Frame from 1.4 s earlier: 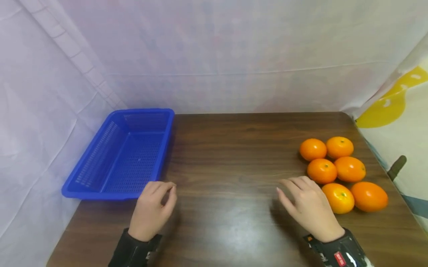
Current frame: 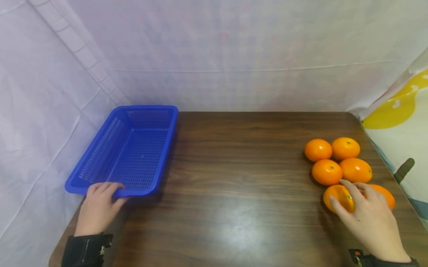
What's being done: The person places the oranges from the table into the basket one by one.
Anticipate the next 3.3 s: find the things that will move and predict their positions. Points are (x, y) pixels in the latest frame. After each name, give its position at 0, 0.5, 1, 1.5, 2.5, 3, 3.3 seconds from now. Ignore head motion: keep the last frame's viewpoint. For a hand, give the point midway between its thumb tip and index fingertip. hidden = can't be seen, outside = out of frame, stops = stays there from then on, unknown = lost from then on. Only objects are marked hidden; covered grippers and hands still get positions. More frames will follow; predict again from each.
orange: (339, 199) (337, 199) (338, 198) (306, 181) (234, 163) (197, 161) (182, 161)
right hand: (332, 190) (326, 191) (327, 193) (296, 177) (226, 162) (189, 161) (175, 162)

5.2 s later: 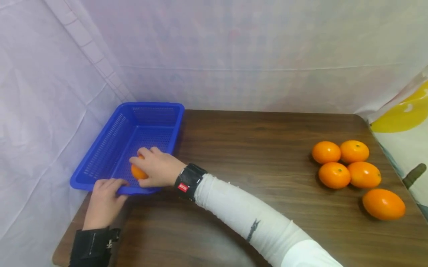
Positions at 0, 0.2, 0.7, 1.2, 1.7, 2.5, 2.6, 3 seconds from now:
orange: (140, 169) (141, 170) (143, 174) (145, 176) stops
right hand: (134, 171) (136, 173) (137, 175) (138, 177) (137, 176) (139, 170) (142, 170) (150, 172)

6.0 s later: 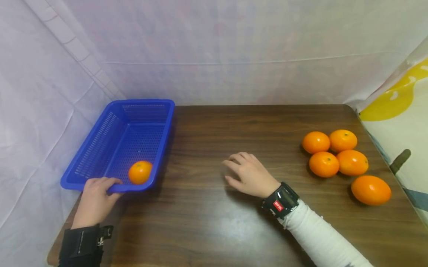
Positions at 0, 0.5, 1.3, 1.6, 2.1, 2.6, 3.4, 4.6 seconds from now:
right hand: (223, 169) (234, 168) (250, 168) (257, 167) (268, 165) (283, 161) (304, 157) (307, 160)

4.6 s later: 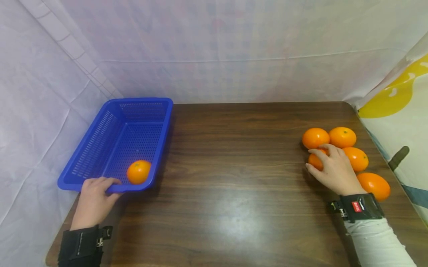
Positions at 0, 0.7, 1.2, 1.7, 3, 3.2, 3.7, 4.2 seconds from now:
orange: (321, 160) (320, 161) (320, 161) (319, 161) (309, 162) (305, 161) (294, 158) (282, 157)
right hand: (306, 158) (306, 160) (306, 161) (307, 161) (297, 161) (293, 161) (283, 159) (271, 158)

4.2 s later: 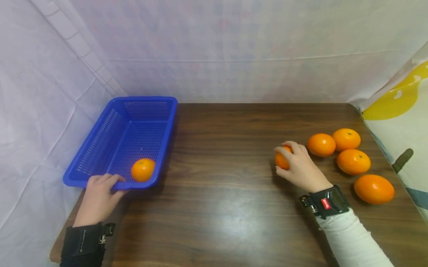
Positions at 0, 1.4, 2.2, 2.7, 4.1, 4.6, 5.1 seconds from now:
orange: (286, 157) (258, 155) (243, 152) (235, 152) (223, 150) (216, 149) (208, 148)
right hand: (274, 158) (248, 157) (233, 155) (226, 154) (213, 153) (207, 152) (199, 151)

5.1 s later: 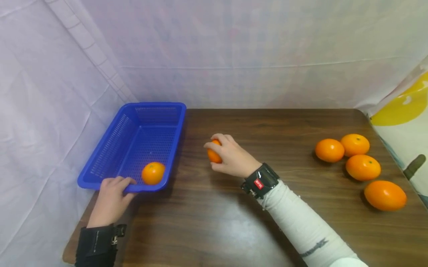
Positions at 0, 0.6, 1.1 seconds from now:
orange: (216, 151) (208, 150) (197, 150)
right hand: (207, 155) (199, 154) (189, 154)

